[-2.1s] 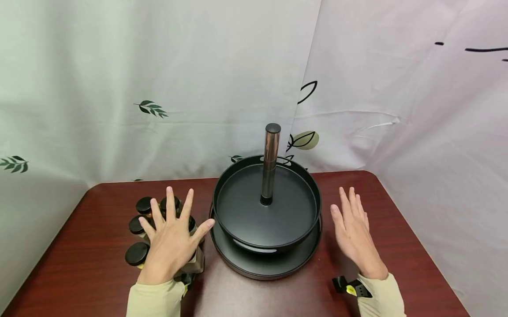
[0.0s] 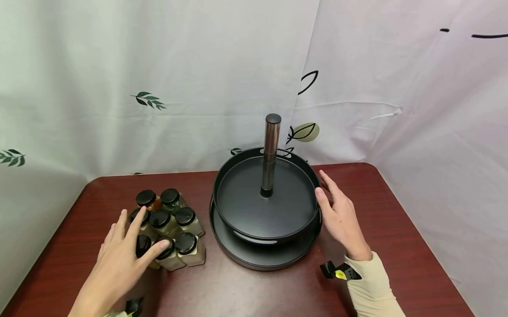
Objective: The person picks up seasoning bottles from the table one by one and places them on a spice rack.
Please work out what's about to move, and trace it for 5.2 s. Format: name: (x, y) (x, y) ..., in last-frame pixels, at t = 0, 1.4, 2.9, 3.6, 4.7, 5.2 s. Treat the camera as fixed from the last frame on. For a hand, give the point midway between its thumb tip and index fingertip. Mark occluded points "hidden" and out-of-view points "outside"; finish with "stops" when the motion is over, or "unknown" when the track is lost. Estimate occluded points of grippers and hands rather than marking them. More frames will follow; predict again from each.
yellow spice jar with black lid: (144, 247) (145, 251) (137, 248) (129, 241) (128, 212) (145, 198)
left hand: (146, 225) (143, 251) (137, 249) (119, 241) (116, 209) (133, 192)

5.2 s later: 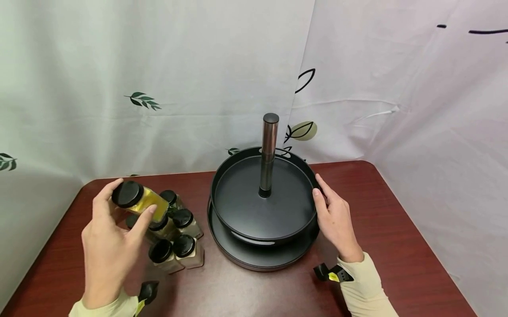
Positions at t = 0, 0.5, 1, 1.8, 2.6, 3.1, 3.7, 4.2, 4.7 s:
yellow spice jar with black lid: (141, 201) (164, 184) (178, 174) (209, 166) (221, 172) (224, 175) stops
left hand: (128, 195) (154, 178) (169, 169) (203, 160) (216, 166) stops

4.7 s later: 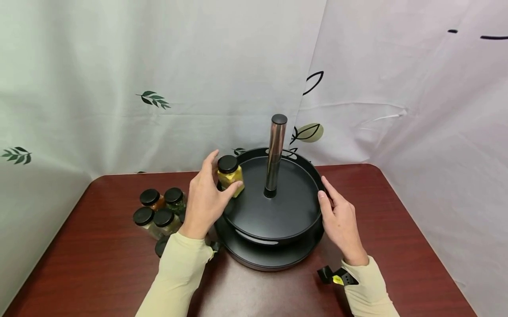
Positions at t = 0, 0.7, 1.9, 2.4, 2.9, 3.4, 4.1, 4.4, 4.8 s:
grey-beige spice jar with black lid: (160, 248) (160, 248) (160, 248) (160, 248) (160, 248) (160, 248) (173, 251) stops
left hand: (225, 167) (206, 174) (163, 209) (156, 227) (158, 238) (163, 244) (170, 250) stops

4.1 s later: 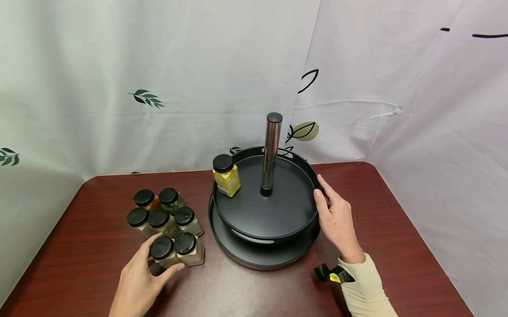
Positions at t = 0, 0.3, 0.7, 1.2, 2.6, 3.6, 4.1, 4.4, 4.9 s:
grey-beige spice jar with black lid: (166, 253) (165, 252) (165, 254) (164, 253) (150, 246) (156, 225) (168, 212) (180, 204) (199, 192)
left hand: (165, 251) (166, 254) (164, 255) (162, 255) (146, 247) (155, 224) (168, 210) (180, 201) (198, 189)
right hand: (315, 183) (315, 183) (315, 183) (315, 183) (318, 188) stops

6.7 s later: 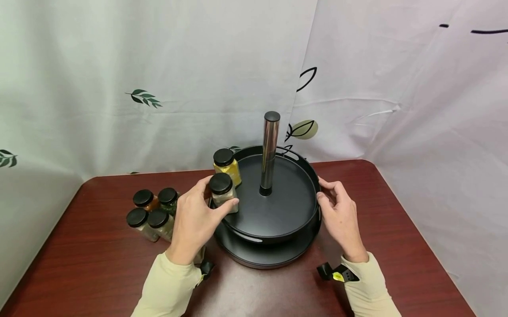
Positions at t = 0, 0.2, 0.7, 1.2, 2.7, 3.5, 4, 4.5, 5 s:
grey-beige spice jar with black lid: (224, 192) (223, 192) (222, 194) (225, 169) stops
cream spice jar with black lid: (199, 255) (199, 255) (199, 255) (199, 255) (190, 246) (189, 246) (190, 246) (186, 241) (183, 234)
left hand: (223, 191) (223, 192) (219, 192) (202, 201) (183, 243) (183, 248) (184, 249) (182, 244) (178, 236)
right hand: (319, 190) (318, 188) (318, 185) (316, 178) (312, 173) (316, 173) (316, 181) (317, 185) (317, 189)

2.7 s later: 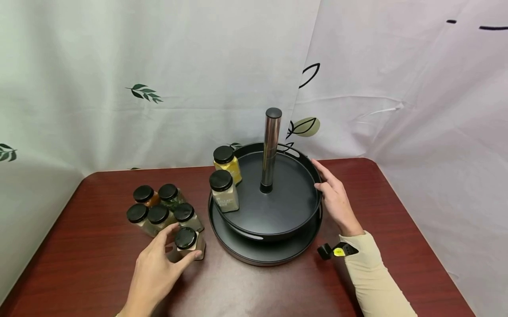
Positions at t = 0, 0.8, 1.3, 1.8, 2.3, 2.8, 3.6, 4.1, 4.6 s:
cream spice jar with black lid: (190, 243) (189, 243) (190, 243) (185, 238) (181, 231) (181, 220) (198, 192) (214, 185) (223, 188)
left hand: (183, 240) (183, 244) (184, 245) (182, 240) (177, 232) (177, 221) (196, 192) (211, 185) (221, 187)
right hand: (313, 171) (317, 171) (318, 179) (318, 183) (318, 187) (317, 191) stops

